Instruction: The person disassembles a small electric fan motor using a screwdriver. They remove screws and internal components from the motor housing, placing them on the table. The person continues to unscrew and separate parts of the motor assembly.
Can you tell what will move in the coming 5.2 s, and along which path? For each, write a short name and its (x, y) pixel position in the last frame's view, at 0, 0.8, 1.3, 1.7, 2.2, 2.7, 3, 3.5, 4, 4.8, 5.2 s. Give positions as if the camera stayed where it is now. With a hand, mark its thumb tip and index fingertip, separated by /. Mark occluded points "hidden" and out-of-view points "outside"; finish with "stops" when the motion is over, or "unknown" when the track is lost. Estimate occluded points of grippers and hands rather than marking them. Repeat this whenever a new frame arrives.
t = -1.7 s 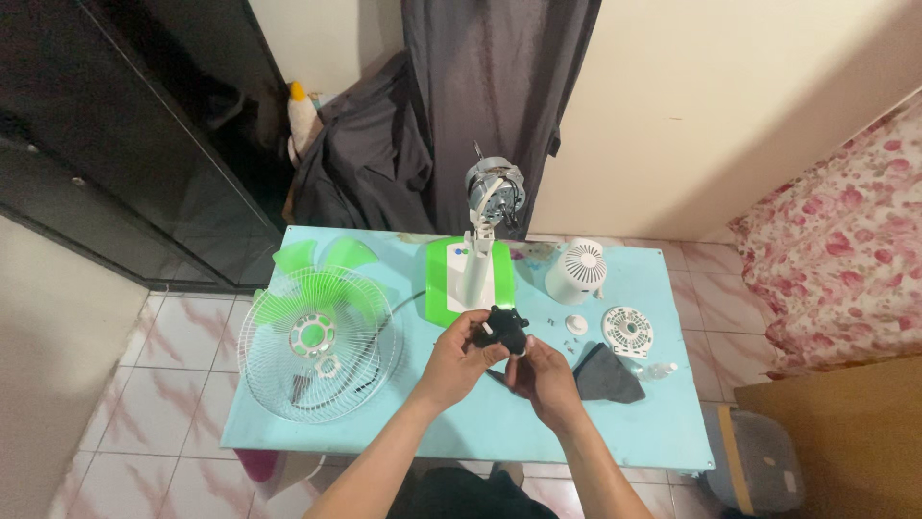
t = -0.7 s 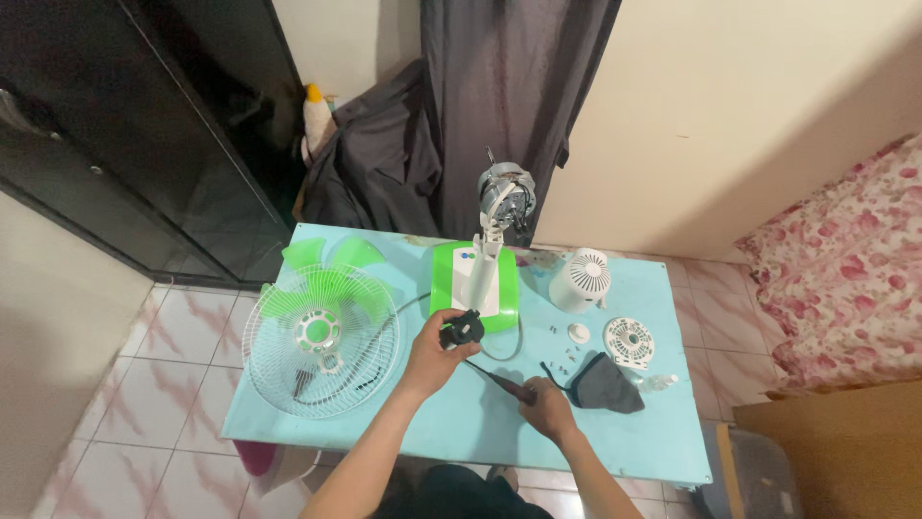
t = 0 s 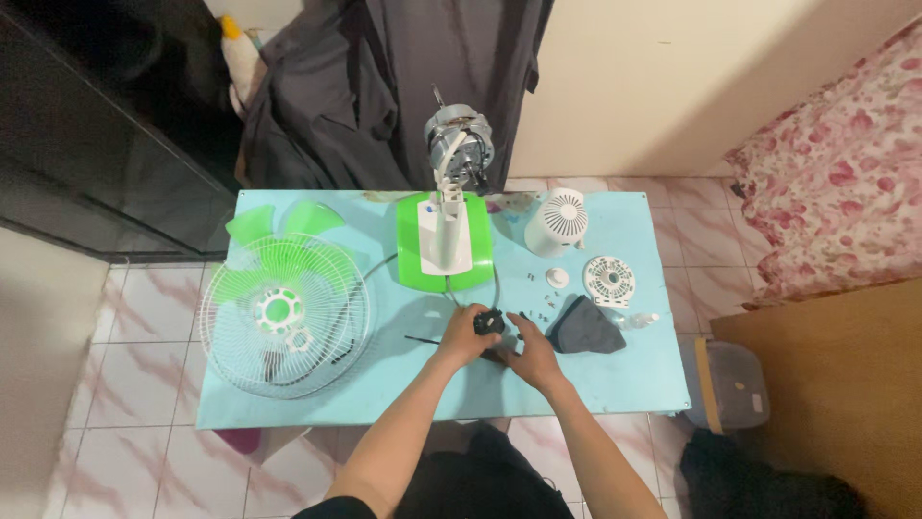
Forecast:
black plastic motor gearbox: (488, 321) (544, 322) (537, 316) (528, 309) stops
left hand: (496, 337)/(485, 310) (466, 289)/(454, 285) (424, 226)/(410, 194) (433, 179)/(439, 159) (438, 181)/(436, 158) (450, 211)/(436, 184) (448, 212)/(433, 183) (402, 203)/(381, 196) (435, 206)/(430, 182) (442, 209)/(434, 190) (445, 209)/(438, 190)
right hand: (501, 351)/(511, 315) (538, 340)/(542, 310) (476, 286)/(499, 252) (423, 227)/(453, 214) (446, 220)/(460, 207) (468, 226)/(466, 204) (472, 226)/(461, 198) (470, 233)/(493, 215) (469, 214)/(453, 230) (460, 229)/(465, 227) (465, 219)/(453, 234)

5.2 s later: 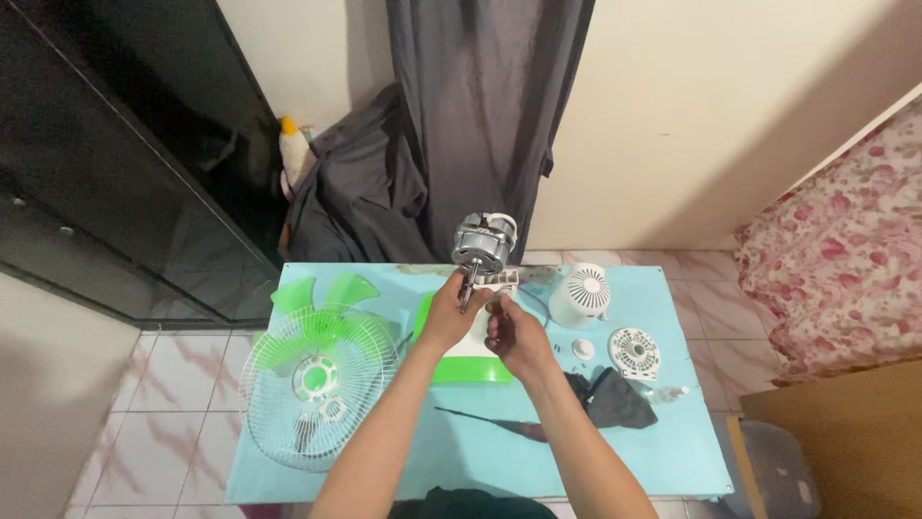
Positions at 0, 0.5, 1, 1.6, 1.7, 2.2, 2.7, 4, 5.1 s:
left hand: (490, 291)/(481, 273) (491, 289)/(482, 271) (489, 290)/(477, 270) (492, 288)/(480, 270) (492, 290)/(479, 273) (491, 291)/(481, 273) (491, 294)/(482, 277) (493, 294)/(482, 275) (516, 310)/(496, 312)
right hand: (504, 298)/(492, 312) (507, 295)/(489, 313) (506, 292)/(492, 308) (496, 301)/(507, 313) (498, 303)/(510, 309) (495, 305)/(509, 306) (499, 303)/(511, 306) (505, 302)/(508, 313) (521, 283)/(517, 264)

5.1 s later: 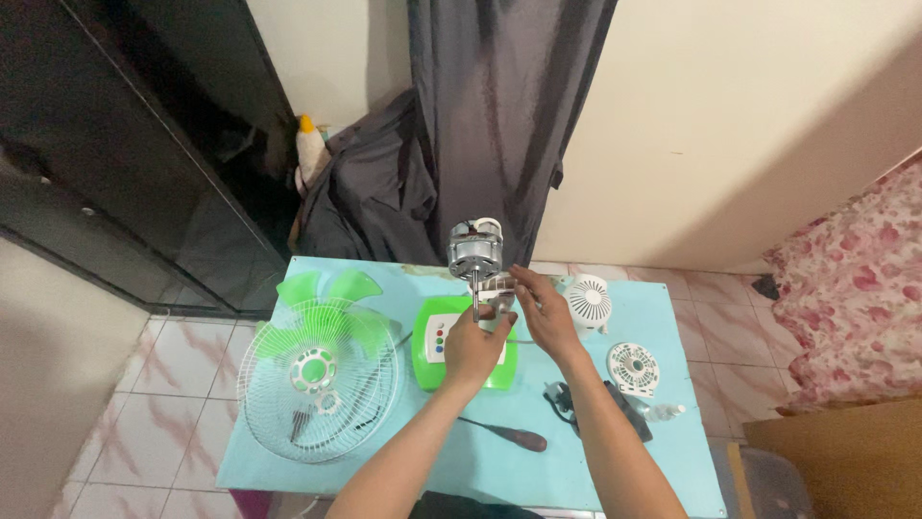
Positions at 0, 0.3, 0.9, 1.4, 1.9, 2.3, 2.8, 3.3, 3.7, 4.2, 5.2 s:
left hand: (511, 318)/(492, 318) (495, 304)/(514, 314) (506, 311)/(500, 324) (510, 315)/(499, 328) (488, 314)/(506, 332) (492, 313)/(515, 332) (489, 308)/(512, 327) (490, 311)/(510, 328) (494, 305)/(513, 321) stops

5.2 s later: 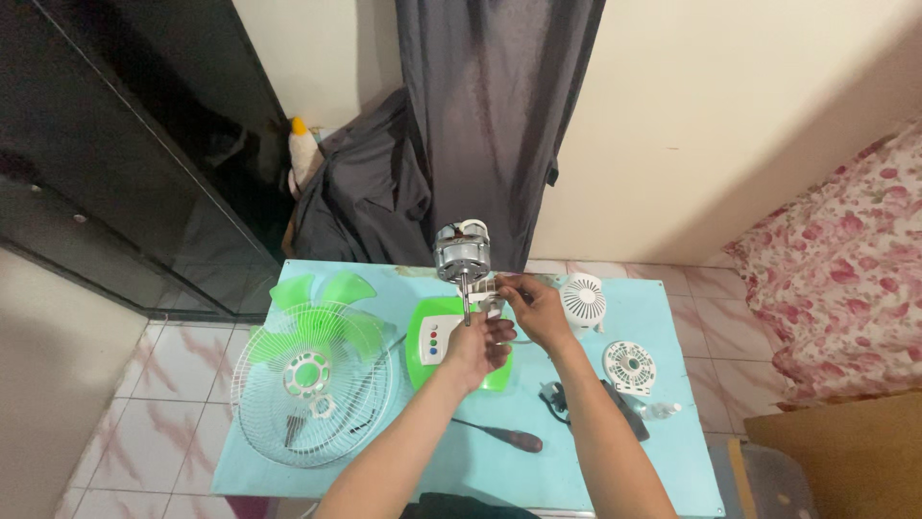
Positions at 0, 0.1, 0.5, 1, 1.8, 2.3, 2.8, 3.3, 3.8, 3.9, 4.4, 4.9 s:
metal pivot bolt: hidden hidden hidden hidden hidden hidden hidden hidden (501, 327) (509, 337) (530, 404) (526, 388)
small white tightening knob: (493, 313) (492, 314) (492, 315) (493, 313) (491, 312) (491, 311) (492, 320) (485, 345) (492, 344) (503, 351) (526, 417) hidden
left hand: (484, 308)/(508, 322) (482, 307)/(496, 321) (487, 309)/(513, 319) (488, 302)/(507, 318) (487, 311)/(491, 325) (492, 312)/(488, 322) (485, 319)/(502, 324) (483, 340)/(487, 344) (493, 344)/(494, 337) (499, 358)/(501, 353) (523, 419)/(526, 414) (519, 409)/(523, 401)
right hand: (504, 291)/(502, 280) (504, 291)/(502, 282) (503, 291)/(501, 283) (503, 290)/(500, 282) (503, 292)/(499, 284) (503, 289)/(500, 280) (501, 290)/(499, 282) (500, 289)/(497, 279) (505, 334)/(508, 326) (505, 358)/(507, 350) (529, 424)/(535, 422) (543, 418)/(541, 415)

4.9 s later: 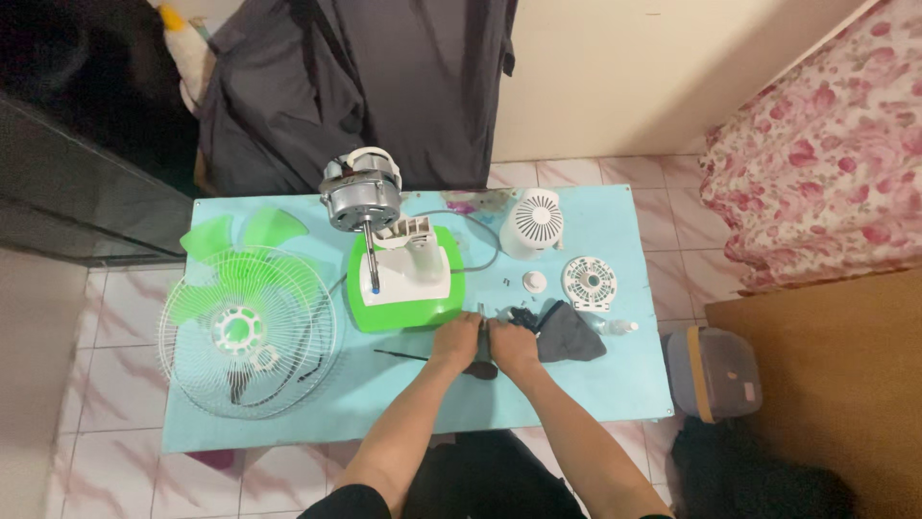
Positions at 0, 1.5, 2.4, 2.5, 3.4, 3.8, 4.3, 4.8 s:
long screwdriver with dark handle: (429, 359) (435, 361) (427, 339) (428, 338) (409, 354) (418, 348) (411, 348) (389, 363)
metal pivot bolt: (481, 307) (470, 326) stops
left hand: (472, 331)/(476, 322) (382, 234)/(376, 208) (392, 241)/(377, 197) (393, 242)/(377, 199) (392, 230)/(386, 205) (394, 236)/(386, 199) (400, 252)/(371, 197) (401, 250)/(385, 209)
right hand: (498, 336)/(497, 332) (464, 375)/(464, 364) (433, 374)/(434, 366) (435, 374)/(441, 360) (417, 378)/(412, 374) (427, 383)/(444, 367) (415, 375)/(438, 362) (416, 395)/(402, 384)

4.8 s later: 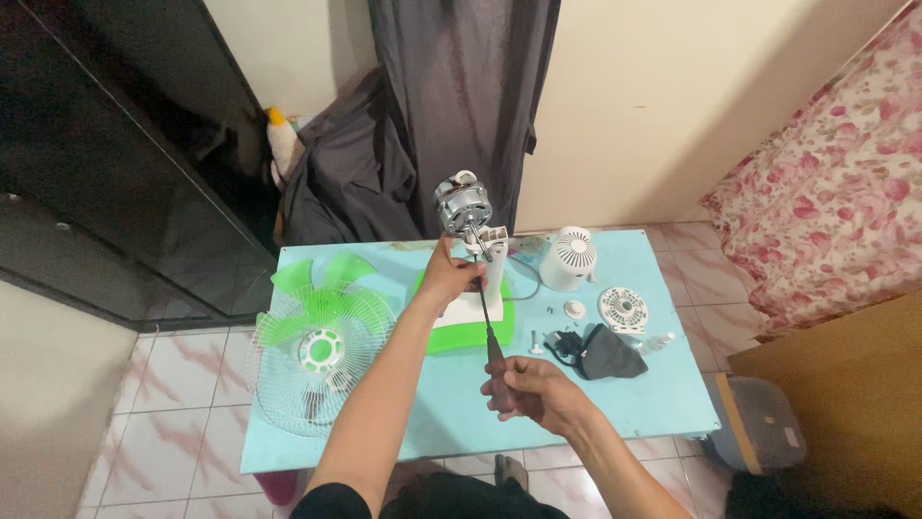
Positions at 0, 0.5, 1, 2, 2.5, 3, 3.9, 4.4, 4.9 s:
right hand: (511, 372)/(492, 371) (504, 374)/(493, 372) (492, 379)/(495, 375) (498, 367)/(497, 372) (509, 382)/(488, 376) (499, 381)/(484, 373) (485, 382)/(494, 373) (499, 378)/(489, 373) (503, 377)/(486, 376)

